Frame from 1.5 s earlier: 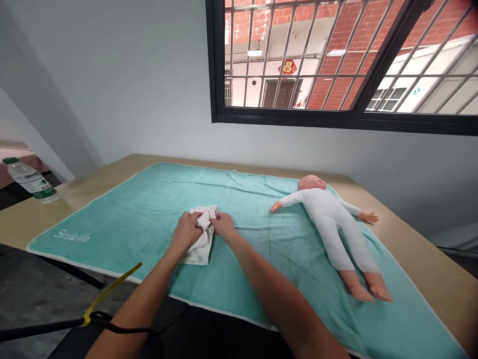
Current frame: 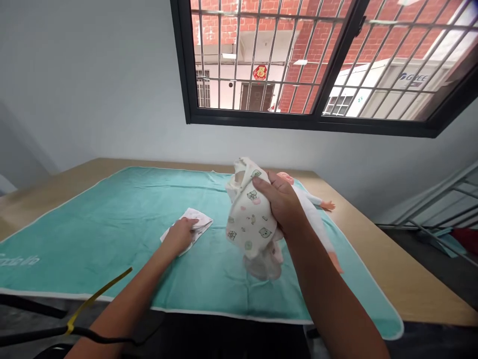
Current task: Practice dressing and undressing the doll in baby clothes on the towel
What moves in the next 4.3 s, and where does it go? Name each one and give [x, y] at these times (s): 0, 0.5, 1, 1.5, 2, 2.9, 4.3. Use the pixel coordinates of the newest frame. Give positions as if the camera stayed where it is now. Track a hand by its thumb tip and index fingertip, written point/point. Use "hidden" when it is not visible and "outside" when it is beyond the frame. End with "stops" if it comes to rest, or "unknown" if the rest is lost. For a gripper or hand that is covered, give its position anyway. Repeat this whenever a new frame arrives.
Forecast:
white patterned baby shirt: [252, 219] [240, 267] [242, 261] [246, 252] [231, 242] [233, 236] [233, 229]
white patterned baby pants: [190, 228] [181, 239] [169, 238] stops
left hand: [192, 231]/[199, 220] [186, 230]/[186, 216] [178, 213]/[176, 208] [219, 228]/[224, 228] [218, 214]/[219, 209] [216, 212]/[216, 212] [252, 222]/[256, 212]
right hand: [256, 177]/[249, 184] [240, 234]/[246, 218] [262, 221]/[263, 230] [308, 189]/[304, 195] [248, 216]/[251, 215] [261, 202]/[259, 205] [261, 195]/[259, 192]

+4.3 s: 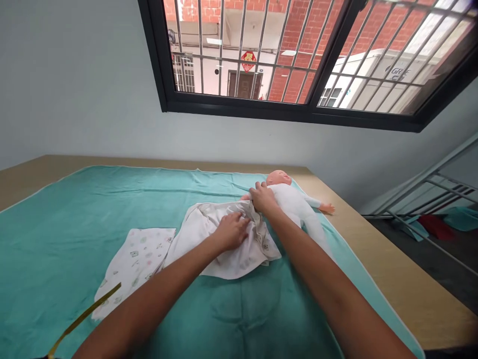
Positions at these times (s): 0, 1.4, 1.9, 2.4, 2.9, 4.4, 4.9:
baby doll with white cloth body: [293, 204] [293, 204] [293, 207] [296, 205] [238, 212] [232, 221] [232, 221]
white patterned baby shirt: [222, 240] [228, 241] [219, 236] [219, 236] [219, 236] [199, 250] [202, 247]
left hand: [245, 233]/[249, 220] [227, 236]/[235, 227] unknown
right hand: [254, 199]/[252, 195] [273, 209]/[272, 201] [309, 222]/[308, 219] [311, 212]/[307, 213] [258, 230]/[253, 222] [256, 226]/[261, 220] [260, 220]/[262, 212]

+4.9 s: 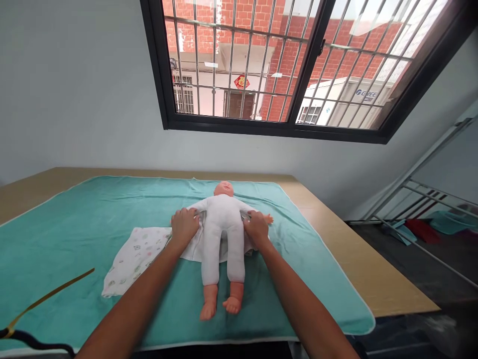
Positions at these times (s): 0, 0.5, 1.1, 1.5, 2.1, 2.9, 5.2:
white patterned baby shirt: [196, 243] [192, 240] [190, 238] [193, 239] [243, 230] [196, 240] [202, 229]
left hand: [198, 216]/[197, 210] [205, 209]/[206, 201] unknown
right hand: [246, 218]/[248, 212] [243, 208]/[239, 199] [244, 204]/[239, 197] [244, 206]/[241, 197] [240, 196]/[238, 202] [227, 200]/[226, 193] [205, 210]/[197, 205]

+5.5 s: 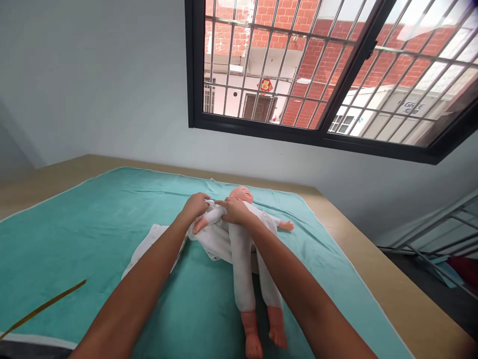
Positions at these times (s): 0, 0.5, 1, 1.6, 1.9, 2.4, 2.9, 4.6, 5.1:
baby doll with white cloth body: [242, 230] [241, 231] [244, 230] [247, 232] [247, 230] [249, 237] [242, 234] [248, 239] [247, 240]
white patterned baby shirt: [217, 237] [214, 235] [214, 231] [215, 223] [216, 223] [268, 247] [269, 238] [269, 232] [267, 238]
left hand: [206, 205]/[209, 199] [202, 204]/[201, 206] [213, 198]/[215, 201] [244, 206]/[244, 205] [240, 218]/[238, 216] [266, 229]/[270, 225] [261, 217]/[263, 215] [261, 212]/[265, 213] [270, 221]/[267, 222]
right hand: [224, 216]/[217, 207] [228, 209]/[219, 205] [220, 215]/[220, 210] [242, 212]/[243, 206] [253, 210]/[252, 205] [280, 232]/[277, 231] [288, 218]/[286, 222] [268, 223]/[266, 228] [275, 233]/[273, 240]

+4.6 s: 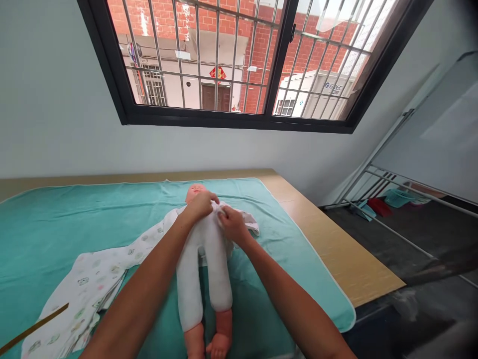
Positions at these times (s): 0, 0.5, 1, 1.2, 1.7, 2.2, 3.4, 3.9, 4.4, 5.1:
baby doll with white cloth body: [203, 234] [206, 235] [203, 234] [203, 234] [202, 233] [203, 232] [201, 234] [199, 234] [196, 228] [194, 226]
white patterned baby shirt: [224, 221] [226, 228] [221, 224] [222, 224] [221, 224] [222, 225] [174, 226] [171, 229] [172, 234] [181, 223]
left hand: [215, 203]/[220, 203] [227, 210]/[226, 211] [213, 205]/[212, 203] [223, 204]/[224, 202] [230, 204]/[231, 204] [234, 208]/[232, 208] [233, 221]/[234, 218] [228, 218]/[230, 216] [169, 222]/[169, 214] [140, 227]/[144, 230]
right hand: [220, 213]/[219, 219] [233, 220]/[232, 227] [223, 219]/[221, 222] [233, 215]/[229, 217] [228, 217]/[225, 220] [227, 221]/[225, 226] [242, 220]/[239, 219] [241, 215]/[239, 216] [246, 209]/[246, 205] unknown

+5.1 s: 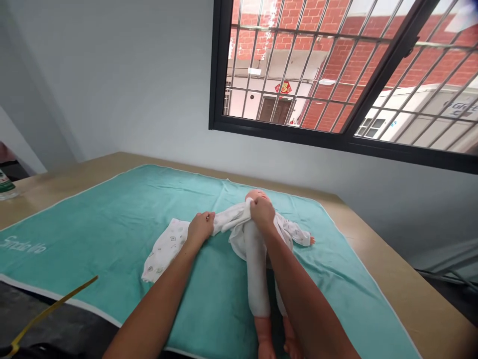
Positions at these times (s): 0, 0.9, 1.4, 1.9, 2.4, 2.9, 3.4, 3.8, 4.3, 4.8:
baby doll with white cloth body: [261, 229] [264, 230] [266, 229] [264, 232] [270, 236] stops
white patterned baby shirt: [243, 221] [245, 222] [242, 228] [246, 224] [246, 222] [272, 230] [270, 233] [264, 228] [267, 233] [269, 230]
left hand: [213, 213]/[214, 217] [210, 214]/[208, 212] [216, 216]/[217, 213] [214, 218]/[213, 219] [240, 225]/[236, 221] [260, 222]/[256, 219] [254, 205]/[256, 201] [283, 240]/[288, 218] [277, 270]/[286, 261] [259, 224]/[246, 212]

